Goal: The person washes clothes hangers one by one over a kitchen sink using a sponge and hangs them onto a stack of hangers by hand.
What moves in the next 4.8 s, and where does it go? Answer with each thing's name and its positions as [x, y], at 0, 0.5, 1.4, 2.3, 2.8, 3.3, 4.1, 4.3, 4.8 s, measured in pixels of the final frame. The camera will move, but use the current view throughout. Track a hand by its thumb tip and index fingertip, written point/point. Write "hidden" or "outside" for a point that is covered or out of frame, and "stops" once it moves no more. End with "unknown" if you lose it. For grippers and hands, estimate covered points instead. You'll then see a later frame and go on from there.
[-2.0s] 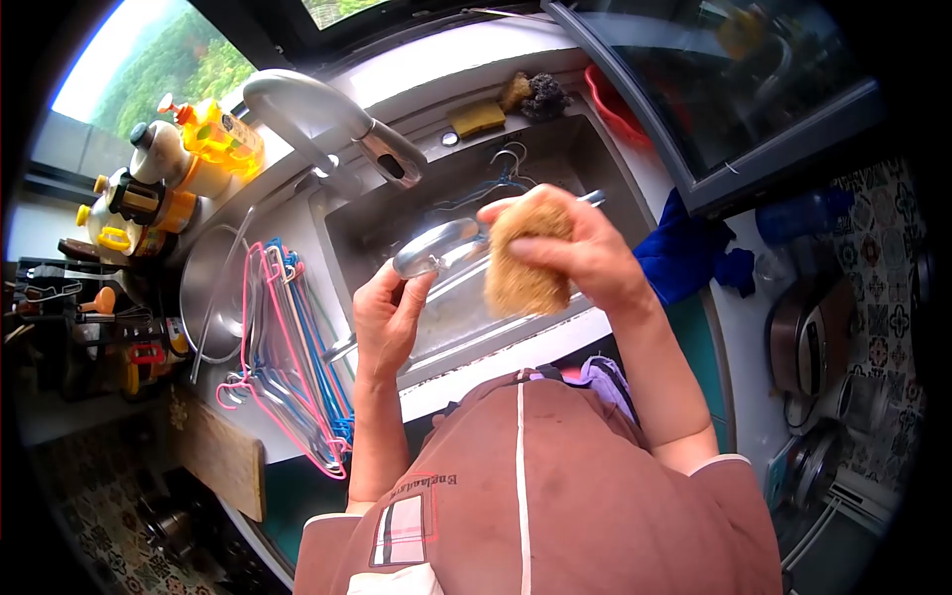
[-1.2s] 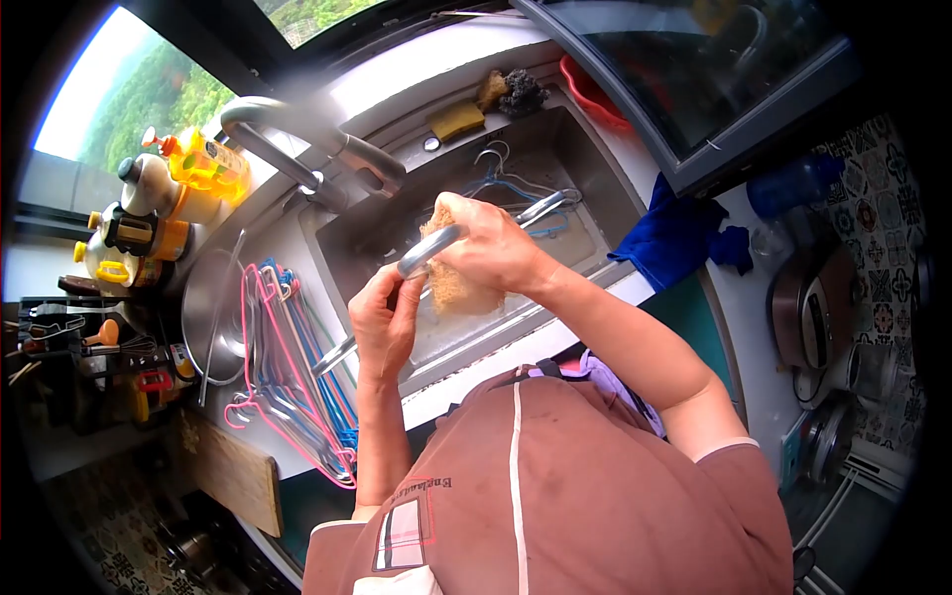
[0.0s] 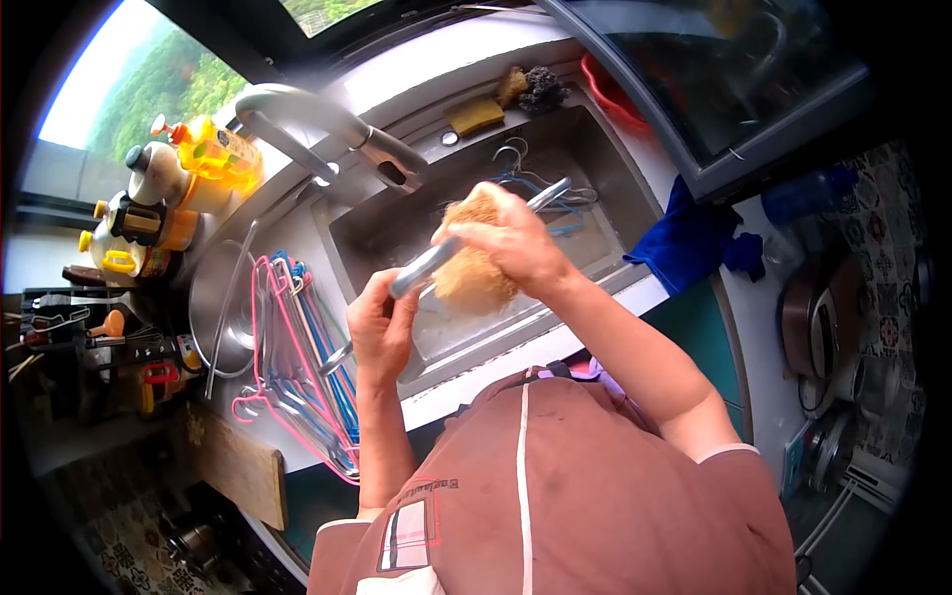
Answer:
wide silver metal hanger: [430, 289] [427, 282] [448, 269] [430, 294] [416, 296] [457, 280] [435, 283] [444, 288] [432, 284]
tan loofah sponge: [473, 265] [454, 299] [524, 243] [550, 234] [594, 247] [550, 228] [564, 251] [557, 229] [580, 223]
left hand: [415, 285]/[413, 279] [414, 287]/[412, 281] [409, 313]/[400, 294] [401, 319]/[397, 307] [388, 311]/[383, 293] [418, 307]/[419, 295] [394, 304]/[391, 291] [421, 309]/[425, 300] [395, 311]/[397, 298]
right hand: [452, 227]/[462, 217] [434, 274]/[448, 250] [505, 216]/[525, 197] [531, 214]/[547, 194] [571, 227]/[582, 214] [550, 199]/[557, 192] [552, 223]/[560, 211] [550, 204]/[560, 192] [557, 192]/[567, 180]

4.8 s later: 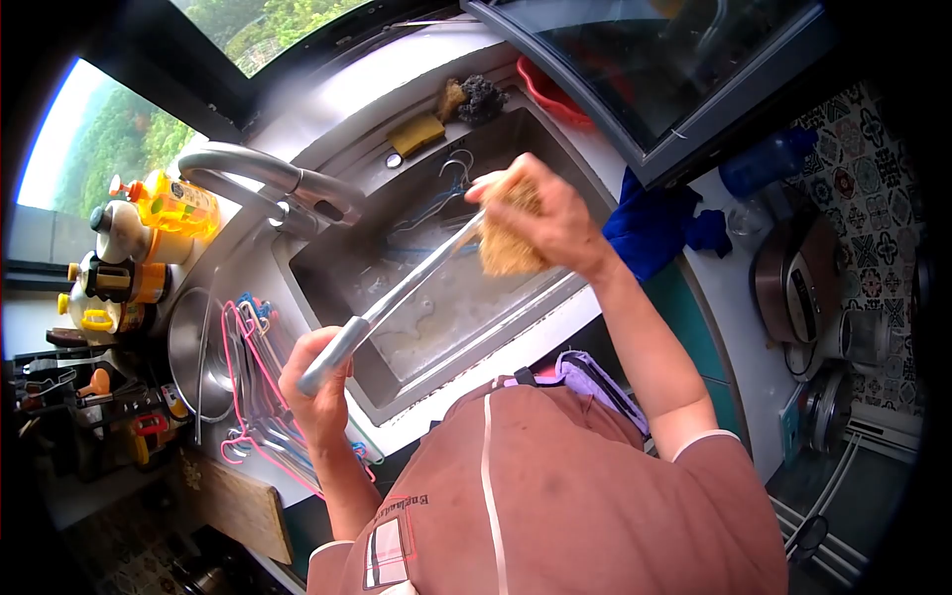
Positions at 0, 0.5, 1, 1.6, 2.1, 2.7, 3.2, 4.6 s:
wide silver metal hanger: [375, 315] [383, 312] [370, 316] [401, 306] [396, 283] [365, 308] [365, 300] [398, 282]
tan loofah sponge: [510, 235] [475, 248] [566, 218] [554, 245] [526, 218] [518, 212] [504, 221] [425, 267]
left hand: [343, 346]/[344, 334] [357, 347]/[353, 336] [347, 334]/[346, 326] [382, 320]/[382, 316] [385, 294]/[383, 289] [345, 326]/[345, 321] [349, 320]/[349, 312] [381, 294]/[385, 290]
right hand: [482, 208]/[493, 193] [465, 219]/[468, 213] [555, 202]/[565, 188] [553, 248]/[548, 232] [526, 218]/[520, 206] [508, 202]/[511, 190] [499, 206]/[504, 190] [435, 281]/[425, 273]

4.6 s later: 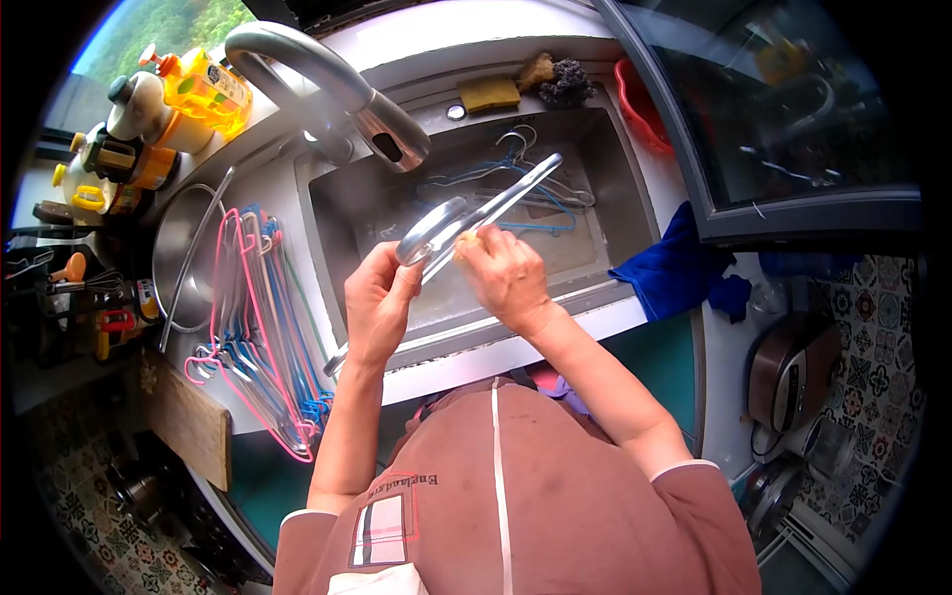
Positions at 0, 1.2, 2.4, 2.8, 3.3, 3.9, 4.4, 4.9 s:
wide silver metal hanger: [443, 253] [411, 225] [220, 349] [224, 348] [221, 354] [224, 351] [215, 335] hidden
tan loofah sponge: [469, 241] [537, 264] [316, 407] [329, 393] [345, 375] [366, 354] [547, 266] [600, 270]
left hand: [421, 260]/[424, 256] [370, 251]/[380, 243] [198, 349]/[202, 336] [205, 351]/[214, 344] [212, 356]/[216, 368] [211, 358]/[210, 367] [304, 308]/[300, 297] [474, 194]/[471, 180]
right hand: [474, 259]/[467, 247] [532, 258]/[531, 241] [290, 394]/[265, 389] [291, 414]/[268, 403] [285, 415]/[263, 401] [345, 345]/[329, 331] [542, 235]/[551, 230] [619, 247]/[602, 242]

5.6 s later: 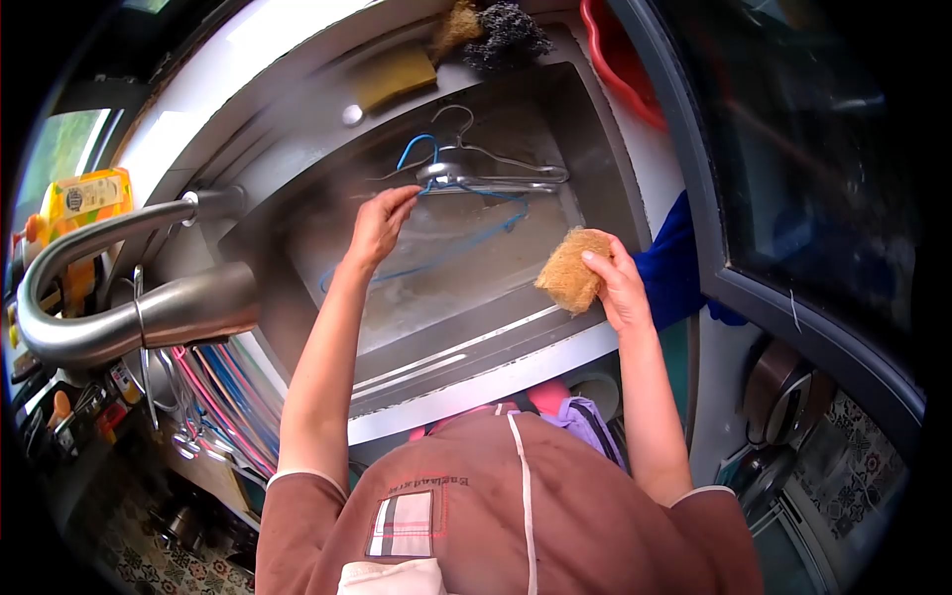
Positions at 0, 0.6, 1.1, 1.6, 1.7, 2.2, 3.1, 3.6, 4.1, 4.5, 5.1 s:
tan loofah sponge: [573, 271] [467, 253] [473, 237] [461, 177] [464, 184] [427, 323] [364, 409] [324, 517] [318, 516] [328, 512] [340, 508]
blue wire hanger: [431, 226] [418, 264] [416, 267] [404, 302] [408, 304] [404, 316] [382, 358] [355, 385] [344, 387] [338, 416] [313, 417]
thin silver metal hanger: [461, 183] [435, 206] [426, 199] [427, 174] stops
left hand: [414, 201]/[418, 189] [400, 230]/[405, 225] [397, 231]/[404, 229] [366, 284]/[376, 279] [366, 290]/[377, 284] [369, 323]/[381, 304] [333, 390]/[348, 362] [305, 431]/[305, 415] [307, 443]/[304, 431] [253, 502]/[236, 470] [205, 495]/[194, 467]
right hand: [585, 253]/[587, 232] [445, 236]/[438, 191] [460, 206]/[439, 201] [459, 143]/[447, 141] [462, 152]/[454, 146] [391, 297]/[384, 265] [323, 379]/[324, 354] [289, 494]/[269, 496] [287, 492]/[272, 494] [293, 465]/[279, 456] [302, 463]/[262, 459]

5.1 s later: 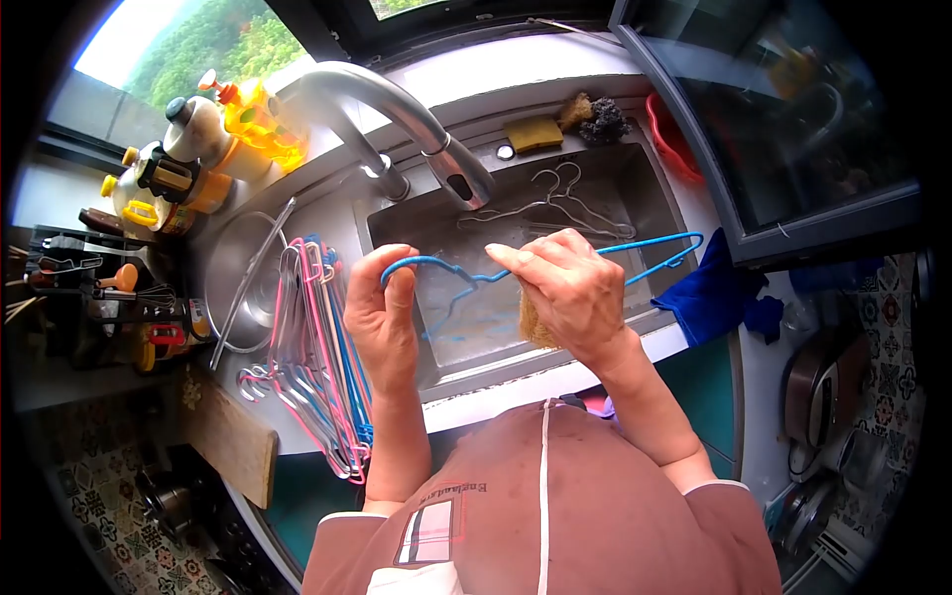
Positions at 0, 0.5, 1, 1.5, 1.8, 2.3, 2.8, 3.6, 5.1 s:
tan loofah sponge: [535, 320] [506, 340] [498, 341] [499, 352] [507, 357] [549, 321] [583, 303] [617, 260] [561, 239]
blue wire hanger: [498, 286] [496, 255] [474, 255] [471, 263] [480, 268] [497, 282] [511, 295] [494, 276] [548, 239]
left hand: [411, 276]/[407, 257] [443, 268]/[431, 248] [454, 293]/[437, 277] [455, 293]/[441, 270] [458, 299]/[448, 272] [468, 301]/[446, 266] [452, 315]/[453, 299] [443, 280]/[470, 296] [507, 220]/[540, 254]
right hand: [522, 267]/[500, 247] [497, 279]/[481, 250] [482, 284]/[464, 256] [480, 294]/[462, 270] [487, 297]/[470, 275] [514, 281]/[503, 265] [541, 264]/[530, 255] [616, 215]/[611, 205] [570, 244]/[560, 222]

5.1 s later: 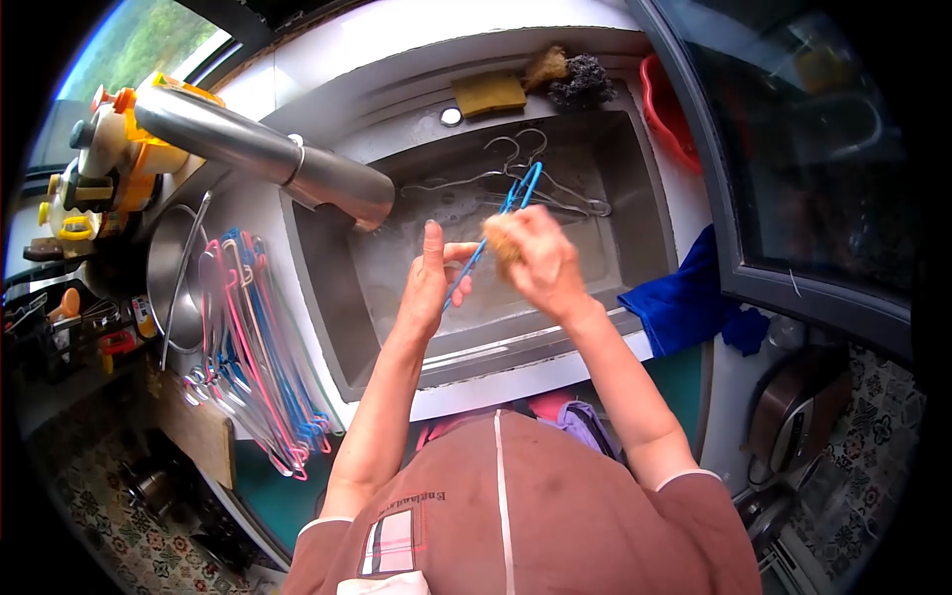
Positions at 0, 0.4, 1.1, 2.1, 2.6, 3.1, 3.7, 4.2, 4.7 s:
tan loofah sponge: [503, 242] [493, 270] [500, 272] [496, 226] [522, 223] [466, 227] [399, 259] [388, 253] [482, 309]
blue wire hanger: [483, 245] [499, 243] [512, 242] [498, 242] [542, 221] [499, 245] [471, 261] [462, 265] [431, 253]
left hand: [427, 224]/[476, 258] [430, 228]/[460, 235] [486, 312]/[483, 255] [447, 305]/[442, 271] [521, 246]/[530, 232] [475, 272]/[480, 237] [402, 245]/[406, 231] [390, 230]/[389, 222] [487, 281]/[490, 279]
right hand: [513, 251]/[500, 225] [494, 286]/[482, 248] [516, 282]/[504, 247] [521, 251]/[525, 252] [574, 233]/[569, 239] [519, 242]/[519, 238] [523, 264]/[523, 264] [504, 275]/[502, 276] [468, 255]/[463, 264]

